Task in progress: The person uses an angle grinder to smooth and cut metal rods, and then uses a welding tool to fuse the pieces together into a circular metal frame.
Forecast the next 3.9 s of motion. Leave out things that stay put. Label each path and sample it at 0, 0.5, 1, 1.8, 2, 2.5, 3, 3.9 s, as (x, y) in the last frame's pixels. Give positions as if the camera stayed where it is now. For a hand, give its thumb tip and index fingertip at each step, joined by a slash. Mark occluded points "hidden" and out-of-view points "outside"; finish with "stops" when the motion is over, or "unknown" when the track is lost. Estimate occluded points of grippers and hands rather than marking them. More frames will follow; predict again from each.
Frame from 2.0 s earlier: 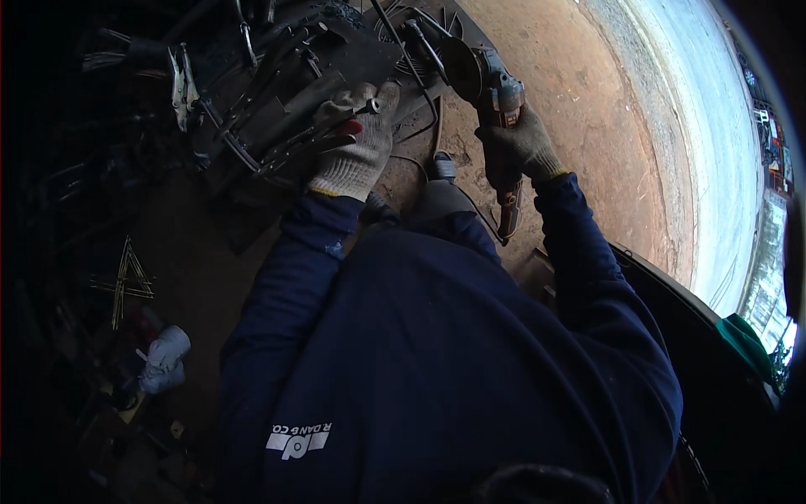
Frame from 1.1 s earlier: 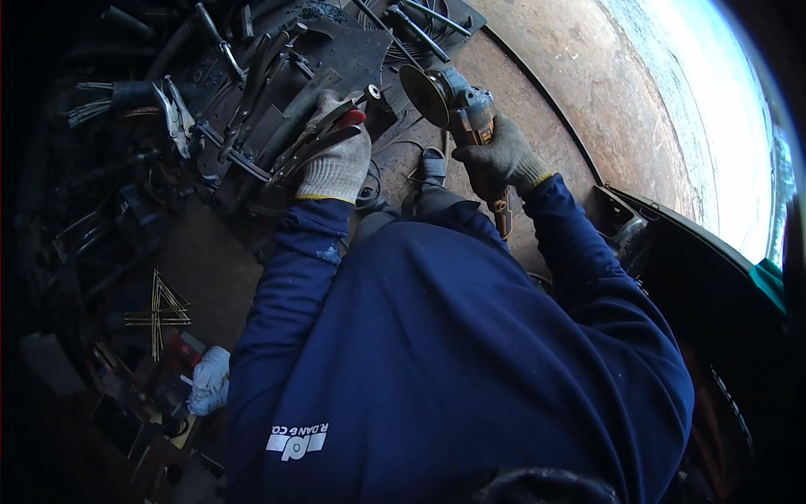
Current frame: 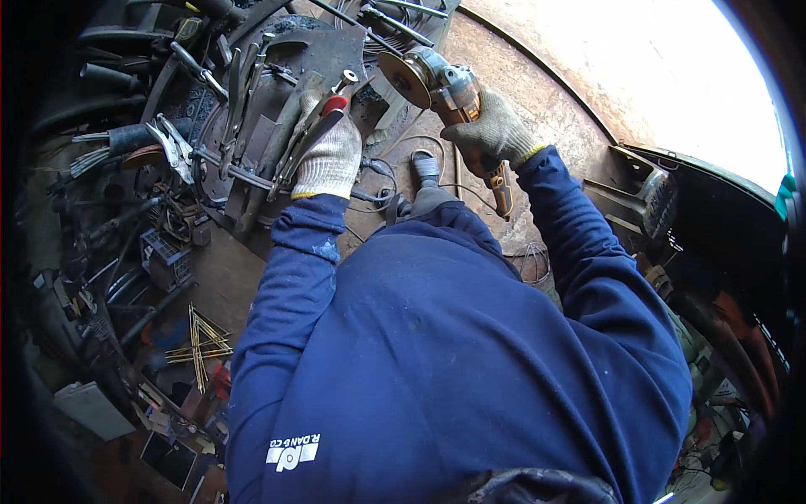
left hand: (335, 119)/(340, 99) (334, 131)/(335, 113) (335, 125)/(332, 113) (333, 130)/(338, 100) (334, 129)/(338, 102) (335, 122)/(332, 107) (343, 116)/(333, 115) (336, 126)/(340, 102)

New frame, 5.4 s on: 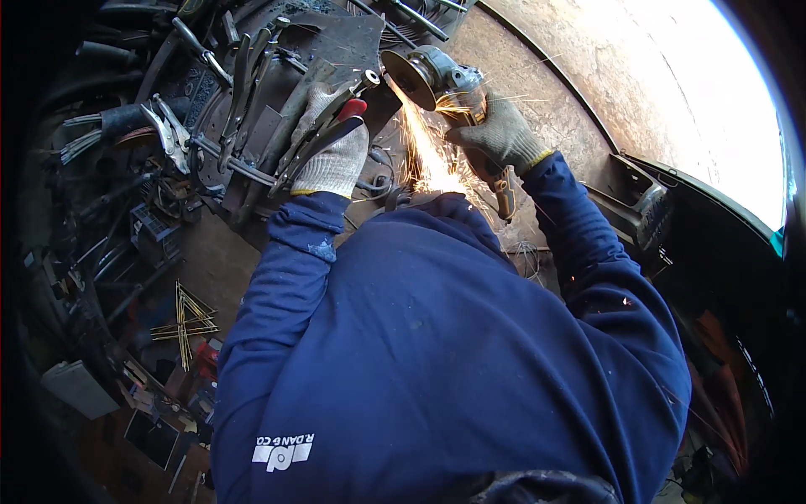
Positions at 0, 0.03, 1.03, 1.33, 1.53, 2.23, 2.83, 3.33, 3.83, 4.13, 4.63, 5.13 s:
orange and grey angle grinder: (465, 108) (465, 108) (463, 108) (468, 112) (474, 118) (472, 121) (484, 118) (509, 120) (508, 121) (511, 123) (511, 132) (508, 146)
curved thin metal rod: hidden hidden hidden hidden hidden (376, 83) (386, 77) (475, 140) (450, 131) (439, 123) (309, 176) (331, 166)
left hand: (346, 115)/(341, 109) (345, 115)/(340, 109) (352, 111)/(343, 109) (355, 110)/(345, 108) (350, 109)/(339, 106) (365, 105)/(365, 96) (379, 95)/(379, 86) (456, 135)/(485, 123) (424, 138)/(445, 117) (438, 136)/(440, 109) (327, 142)/(317, 123) (352, 133)/(338, 105)
right hand: (451, 138)/(459, 106) (450, 137)/(459, 106) (450, 138)/(459, 110) (455, 140)/(464, 114) (462, 144)/(471, 119) (458, 150)/(470, 117) (464, 146)/(477, 112) (490, 140)/(499, 121) (486, 140)/(496, 118) (488, 141)/(499, 121) (492, 149)/(500, 134) (485, 162)/(496, 146)

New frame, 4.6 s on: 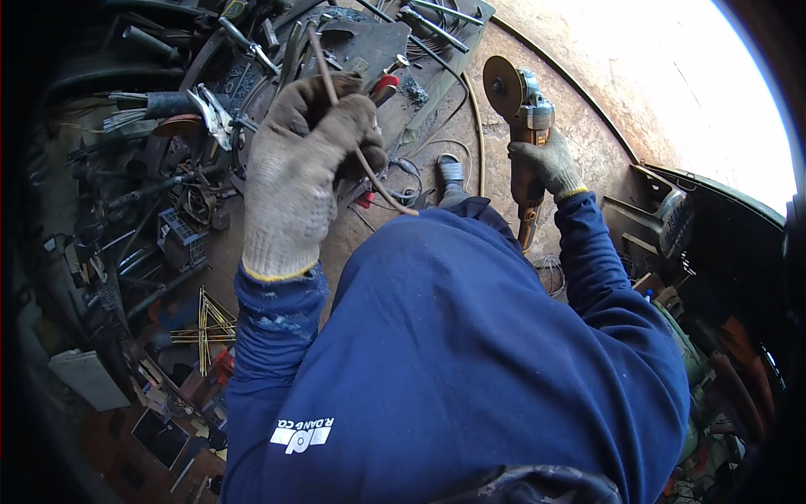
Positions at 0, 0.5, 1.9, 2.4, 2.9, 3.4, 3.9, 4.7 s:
orange and grey angle grinder: (531, 131) (529, 144) (561, 135) (564, 136) (552, 135) (534, 128) (527, 128) (526, 129)
curved thin metal rod: (349, 134) (368, 128) (457, 116) (450, 92) (434, 101) (432, 102) (433, 101) (422, 104)
left hand: (368, 100)/(357, 93) (390, 91)/(375, 80) (442, 117)/(438, 105) (448, 114)/(445, 104) (430, 109)/(431, 108) (432, 109)/(430, 105) (432, 110)/(436, 104) (420, 109)/(425, 103)
right hand: (514, 148)/(521, 134) (508, 159)/(518, 145) (544, 145)/(550, 133) (547, 147)/(553, 136) (530, 151)/(543, 133) (515, 150)/(537, 126) stops

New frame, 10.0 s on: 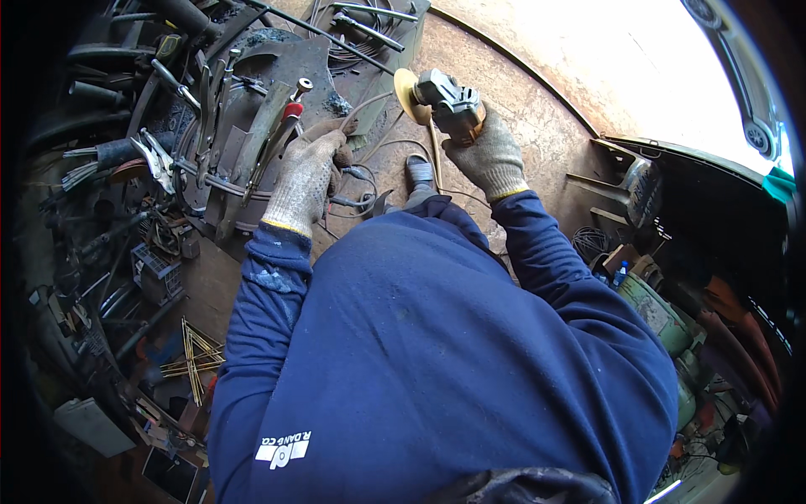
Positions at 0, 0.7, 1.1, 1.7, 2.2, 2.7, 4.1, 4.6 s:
orange and grey angle grinder: (461, 120) (461, 120) (460, 120) (458, 121) (472, 127) (467, 129) (491, 114) (494, 77)
curved thin metal rod: (344, 123) (342, 123) (346, 124) (347, 124) (349, 125) (355, 130) (366, 128) (424, 196)
left hand: (339, 133)/(348, 129) (339, 132)/(349, 129) (343, 133)/(353, 131) (343, 134)/(354, 132) (337, 139)/(349, 131) (346, 139)/(357, 131) (354, 137)/(379, 132) (458, 163)/(444, 151)

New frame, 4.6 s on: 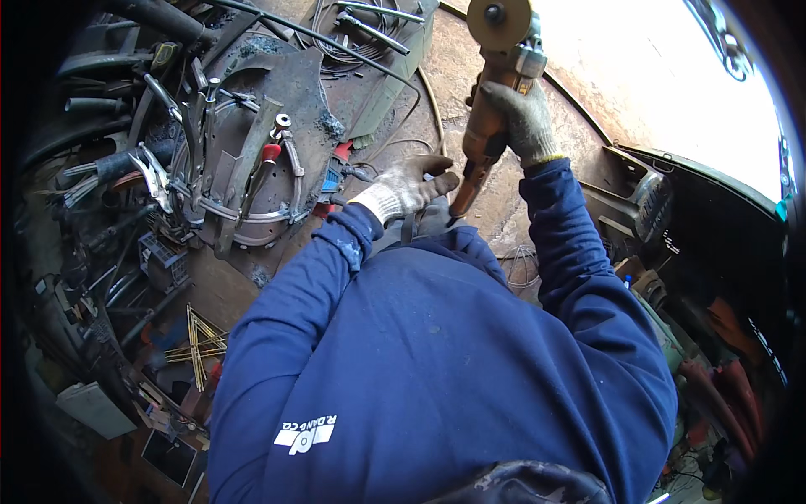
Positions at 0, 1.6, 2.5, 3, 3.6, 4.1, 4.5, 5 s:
orange and grey angle grinder: (499, 94) (362, 134) (379, 131) (389, 130) (389, 130) (389, 130) hidden hidden
curved thin metal rod: (422, 212) (342, 233) (332, 304) (270, 317) (220, 188) (413, 60) (255, 112) (254, 136)
left hand: (458, 181)/(446, 164) (362, 249)/(352, 243) (340, 320)/(342, 313) (281, 349)/(274, 329) (188, 227)/(199, 181) (118, 135)/(95, 97) (160, 134)/(164, 105) (180, 113)/(189, 88)
right hand: (489, 88)/(489, 74) (341, 147)/(366, 129) (344, 104)/(351, 91) (397, 106)/(414, 85) (239, 178)/(222, 153) (406, 93)/(400, 81) (327, 156)/(330, 147) (306, 176)/(307, 167)

